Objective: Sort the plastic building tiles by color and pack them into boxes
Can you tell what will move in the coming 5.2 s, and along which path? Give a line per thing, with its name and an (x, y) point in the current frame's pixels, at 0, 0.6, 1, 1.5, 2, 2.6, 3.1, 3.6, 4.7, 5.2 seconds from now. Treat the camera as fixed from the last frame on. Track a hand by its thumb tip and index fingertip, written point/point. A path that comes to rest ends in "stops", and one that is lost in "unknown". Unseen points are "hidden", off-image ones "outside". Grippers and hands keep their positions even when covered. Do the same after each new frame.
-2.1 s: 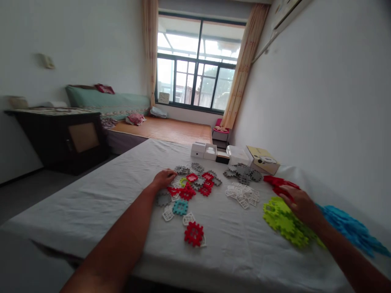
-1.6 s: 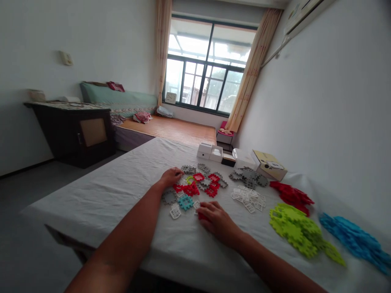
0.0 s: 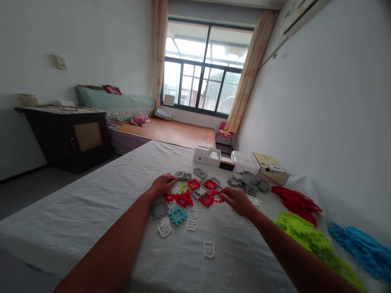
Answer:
red square frame tile: (217, 197) (231, 196) (295, 194) hidden hidden hidden hidden hidden hidden hidden
red four-pane tile: (207, 200) (207, 200) (207, 200) (207, 200) (218, 208) (293, 191) hidden hidden hidden hidden
gray square frame tile: (220, 190) (220, 190) (220, 190) (220, 190) (220, 190) (220, 190) (219, 191) (247, 178) hidden hidden
right hand: (222, 196)/(219, 196) (236, 202)/(234, 192) (296, 191)/(298, 191) (232, 194)/(230, 190) (223, 213)/(220, 204) (291, 188)/(293, 187) (219, 195)/(219, 193) (246, 178)/(244, 177) (244, 198)/(242, 195) (223, 196)/(221, 189)

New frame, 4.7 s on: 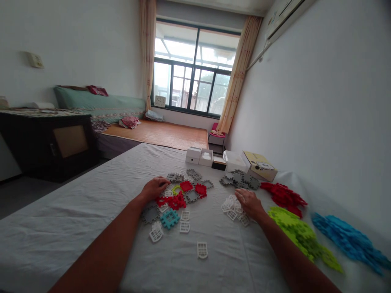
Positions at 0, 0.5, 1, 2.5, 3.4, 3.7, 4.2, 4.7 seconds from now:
red square tile: (200, 190) (200, 190) (200, 190) (201, 191) (209, 196) (215, 191) (284, 183) (273, 187)
small white window insert: (201, 192) (201, 192) (201, 192) (199, 193) (209, 195) (208, 191) (209, 203) (209, 203)
right hand: (236, 197)/(234, 194) (216, 196)/(214, 189) (211, 192)/(209, 192) (204, 198)/(197, 187) (213, 202)/(209, 196) (222, 193)/(212, 189) (282, 186)/(284, 183) (275, 184)/(274, 182)

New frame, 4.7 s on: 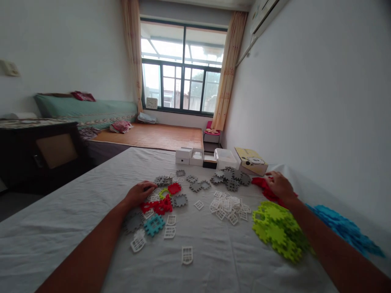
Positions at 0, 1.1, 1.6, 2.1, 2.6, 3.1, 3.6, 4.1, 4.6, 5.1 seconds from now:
white arched window insert: (170, 232) (170, 232) (179, 221) hidden hidden hidden hidden hidden hidden hidden
white window insert: (171, 220) (171, 220) (180, 215) hidden hidden hidden hidden hidden hidden hidden
white arched window insert: (187, 255) (187, 255) (187, 255) (187, 255) (187, 255) (187, 255) (189, 232) hidden hidden hidden
light blue square tile: (154, 225) (154, 225) (154, 225) (154, 225) (154, 225) (154, 225) (154, 225) (154, 225) (154, 225) (167, 217)
right hand: (263, 178)/(263, 176) (178, 225)/(174, 219) (181, 223)/(175, 223) (177, 226)/(170, 219) (188, 216)/(181, 216) (186, 242)/(183, 230) (186, 237)/(179, 235) (179, 228)/(174, 212) (164, 250)/(157, 239) (171, 241)/(167, 232)

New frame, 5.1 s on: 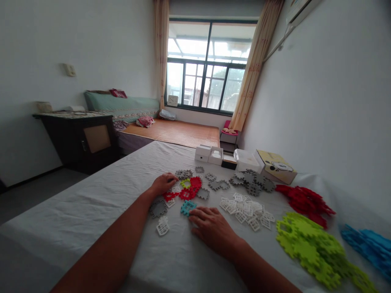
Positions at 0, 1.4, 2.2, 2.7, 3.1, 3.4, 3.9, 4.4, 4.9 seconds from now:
light blue square tile: (188, 208) (213, 225) hidden hidden hidden hidden hidden hidden hidden
solid red square tile: (195, 182) (195, 182) (195, 182) (195, 182) (195, 182) (195, 182) (195, 182) (196, 210) (200, 211)
red triangular tile: hidden hidden hidden hidden hidden hidden (181, 216) (189, 232) (188, 234)
white arched window insert: (162, 228) (162, 228) (162, 228) (162, 228) (162, 228) (162, 228) (166, 237) (178, 223) (177, 225)
solid gray square tile: (158, 208) (158, 208) (158, 208) (158, 208) (158, 208) (158, 208) (154, 219) (161, 216) (168, 213)
left hand: (176, 181)/(179, 182) (176, 180)/(178, 180) (179, 186)/(177, 182) (186, 192)/(187, 190) (172, 183)/(174, 183) (183, 180)/(184, 176) (157, 234)/(169, 198) (182, 231)/(186, 203) (171, 171)/(173, 169)
right hand: (193, 231)/(189, 222) (211, 236)/(210, 217) (313, 225)/(306, 211) (228, 215)/(222, 205) (229, 204)/(225, 197) (209, 186)/(212, 181) (201, 168)/(200, 166) unknown

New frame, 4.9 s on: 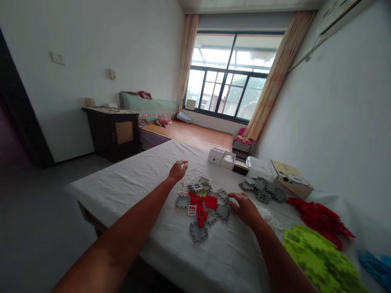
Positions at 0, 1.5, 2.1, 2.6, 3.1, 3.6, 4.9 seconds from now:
solid red square tile: (211, 202) (211, 202) (211, 202) (211, 202) (211, 202) (211, 202) (299, 201)
gray square frame tile: (222, 197) (222, 193) (259, 184) (264, 192) (265, 189) hidden hidden
left hand: (187, 165)/(188, 164) (183, 174)/(187, 172) stops
right hand: (230, 202)/(227, 197) (224, 199)/(220, 192) (259, 184)/(261, 179) (259, 195)/(264, 197) (267, 183)/(266, 184) (250, 186)/(248, 185) (300, 196)/(303, 194)

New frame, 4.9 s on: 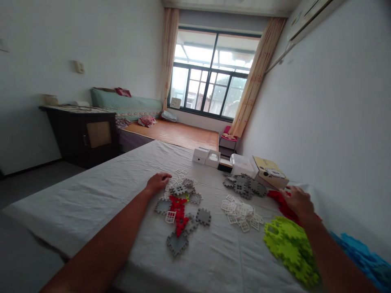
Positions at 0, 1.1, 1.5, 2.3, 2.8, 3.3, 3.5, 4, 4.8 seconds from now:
red triangular tile: (181, 225) (196, 220) (214, 200) hidden hidden hidden hidden hidden hidden
red triangular tile: (177, 203) (177, 203) (177, 203) (177, 203) (175, 206) (185, 200) (203, 199) (285, 185) hidden
right hand: (278, 190)/(281, 188) (195, 211)/(198, 208) (222, 194)/(221, 195) (270, 186)/(268, 183) (184, 217)/(177, 210) (196, 204)/(191, 201) (208, 201)/(207, 202) (283, 185)/(283, 184) (207, 207)/(203, 203)

